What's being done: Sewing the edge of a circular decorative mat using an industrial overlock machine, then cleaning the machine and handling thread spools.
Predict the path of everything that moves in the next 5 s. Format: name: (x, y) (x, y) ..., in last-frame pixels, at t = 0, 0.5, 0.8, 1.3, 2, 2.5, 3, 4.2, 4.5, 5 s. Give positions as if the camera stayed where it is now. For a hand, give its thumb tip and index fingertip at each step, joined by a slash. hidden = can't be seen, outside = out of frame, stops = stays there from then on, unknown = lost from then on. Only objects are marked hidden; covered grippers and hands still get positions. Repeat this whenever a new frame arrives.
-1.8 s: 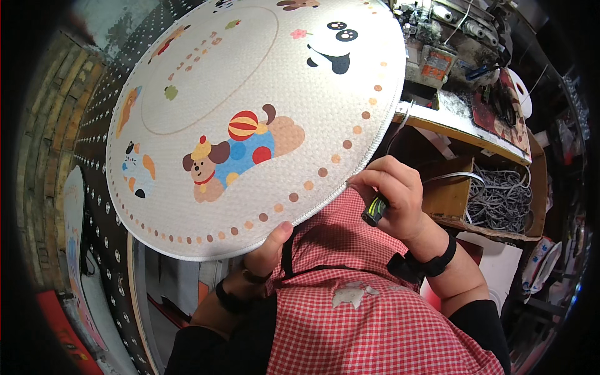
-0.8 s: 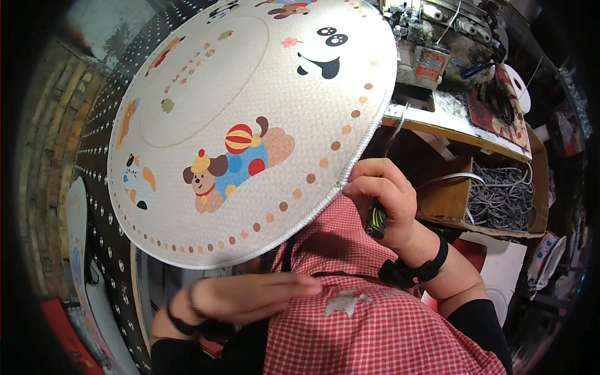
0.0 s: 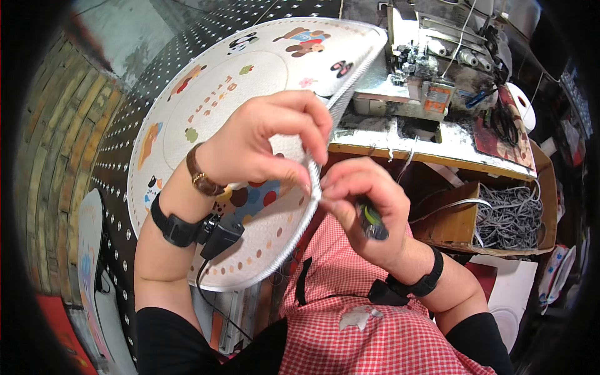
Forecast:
round mat with cartoon animals: (239, 103) (210, 161) (206, 172) (204, 180) (206, 175) (205, 177) (208, 178) (205, 167) (205, 162) (245, 173)
black and green lighter: (371, 219) (373, 239) (326, 258) (336, 245) (291, 222) (281, 224) (278, 226) (283, 175) (267, 185) (389, 144)
left hand: (310, 193)/(314, 164) (261, 208)/(250, 177) (259, 207)/(245, 176) (260, 214)/(236, 180) (244, 218)/(219, 177) (243, 218)/(219, 177) (244, 217)/(220, 177) (201, 230)/(191, 187) (190, 224)/(186, 182) (222, 259)/(228, 167)
right hand: (327, 207)/(332, 201) (314, 220)/(310, 192) (281, 222)/(281, 208) (283, 222)/(281, 196) (299, 173)/(276, 231) (288, 190)/(276, 243) (281, 198)/(273, 245) (221, 209)/(254, 174) (219, 217)/(252, 185) (397, 123)/(364, 116)

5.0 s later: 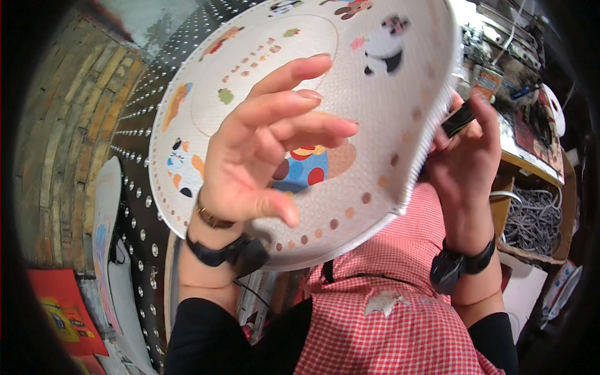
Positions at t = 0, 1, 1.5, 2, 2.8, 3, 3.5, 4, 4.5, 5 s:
round mat with cartoon animals: (300, 131) (282, 127) (306, 132) (465, 140) (285, 146) (284, 154) (268, 170) (267, 171) (271, 175) (288, 170)
black and green lighter: (459, 119) (550, 124) hidden hidden (423, 113) (455, 140) (405, 234) (400, 238) (418, 213) (452, 149)
left hand: (287, 230)/(305, 113) (143, 167)/(141, 173) (105, 291)/(97, 293) (79, 201)/(80, 206) (430, 224)/(465, 224) (414, 224)/(433, 219) (411, 250)/(419, 221) (413, 248)/(421, 219) (418, 245)/(423, 220) (185, 196)/(167, 174)
right hand: (471, 100)/(435, 87) (447, 101)/(444, 104) unknown

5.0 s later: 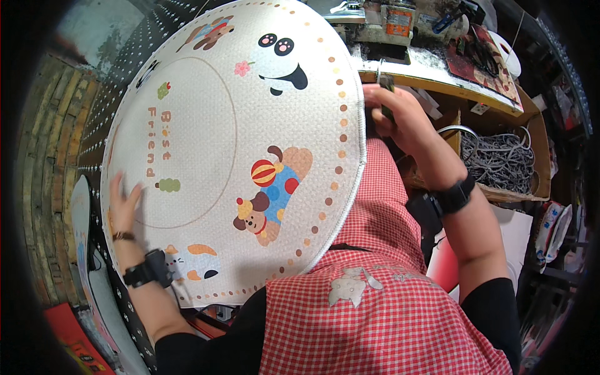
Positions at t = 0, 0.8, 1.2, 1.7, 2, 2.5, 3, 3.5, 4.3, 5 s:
round mat with cartoon animals: (230, 150) (418, 50) (540, 276) stops
black and green lighter: (387, 97) (440, 63) (465, 48) (465, 48) (465, 48) (465, 48) (465, 48) (465, 48) hidden hidden
long gray fabric trimming strip: (379, 71) (379, 71) (379, 71) (407, 86) (504, 68) (444, 121) (419, 165) (558, 135) hidden hidden
blue thread snips: (448, 24) (448, 24) (448, 24) (448, 24) (448, 24) (448, 24) (448, 24) (448, 24) (448, 24) (461, 38)

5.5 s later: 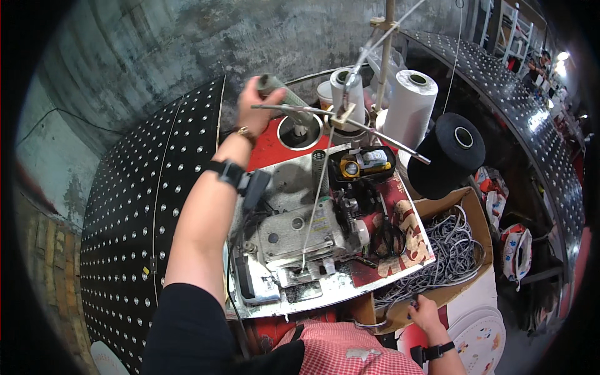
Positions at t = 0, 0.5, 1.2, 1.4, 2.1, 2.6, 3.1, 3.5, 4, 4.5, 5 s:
blue thread snips: (414, 303) (424, 299) (398, 315) (376, 294) hidden hidden hidden hidden hidden hidden hidden
empty gray-green perforated thread cone: (286, 99) (278, 109) (310, 171) (277, 169) (166, 208) (426, 302) (450, 237) (445, 230) (436, 226) (435, 232) (464, 232)
empty gray-green perforated thread cone: (320, 173) (320, 173) (315, 189) (291, 187) hidden hidden hidden hidden hidden hidden hidden
left hand: (284, 92)/(274, 81) (258, 108)/(253, 95) (311, 174)/(310, 153) (273, 168)/(275, 154) (116, 222)/(127, 232) (410, 297)/(410, 268) (446, 231)/(446, 217) (444, 222)/(439, 201) (433, 217)/(426, 200) (430, 230)/(427, 216) (457, 229)/(457, 212)
right hand: (410, 308)/(415, 305) (417, 307)/(422, 304) (394, 318)/(400, 314) (372, 301)/(381, 298) (388, 289)/(389, 293) (435, 373)/(431, 374) outside outside outside (459, 358)/(458, 358) (463, 368)/(466, 371)

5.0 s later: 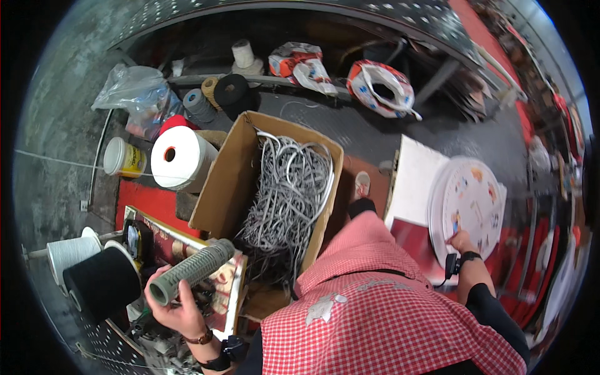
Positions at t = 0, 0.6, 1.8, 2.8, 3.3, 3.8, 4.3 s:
empty gray-green perforated thread cone: (190, 272) (266, 107) (184, 23) (118, 49) hidden hidden hidden
clear plastic bag of cones: (139, 98) (139, 98) (139, 98) (134, 103) (147, 109) stops
left hand: (180, 282)/(159, 272) (260, 110)/(243, 109) (202, 102)/(195, 114) (128, 84)/(130, 85) (140, 67)/(140, 66) (219, 105)/(220, 112) (284, 121)/(282, 126)
right hand: (445, 241)/(452, 238) (367, 81)/(374, 86) (198, 9)/(197, 10) (125, 36)/(127, 37) (144, 34)/(146, 36) (194, 12)/(192, 12) (246, 16)/(242, 19)

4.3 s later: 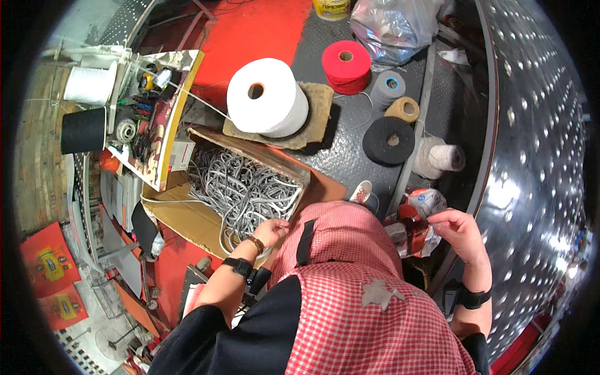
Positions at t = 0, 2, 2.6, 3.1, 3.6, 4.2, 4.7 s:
large black thread spool: hidden hidden hidden hidden (342, 325) (321, 278) (325, 197)
left hand: (286, 233)/(287, 227) (251, 300)/(256, 287) (246, 304)/(254, 293) (256, 301)/(261, 288) (266, 299)/(275, 286) (277, 283)/(285, 259) (301, 208)/(308, 200)
right hand: (435, 229)/(432, 222) (354, 284)/(358, 283) (343, 291)/(347, 290) (345, 293)/(349, 292) (341, 325)/(348, 325) (324, 309)/(338, 298) (358, 192)/(359, 190)

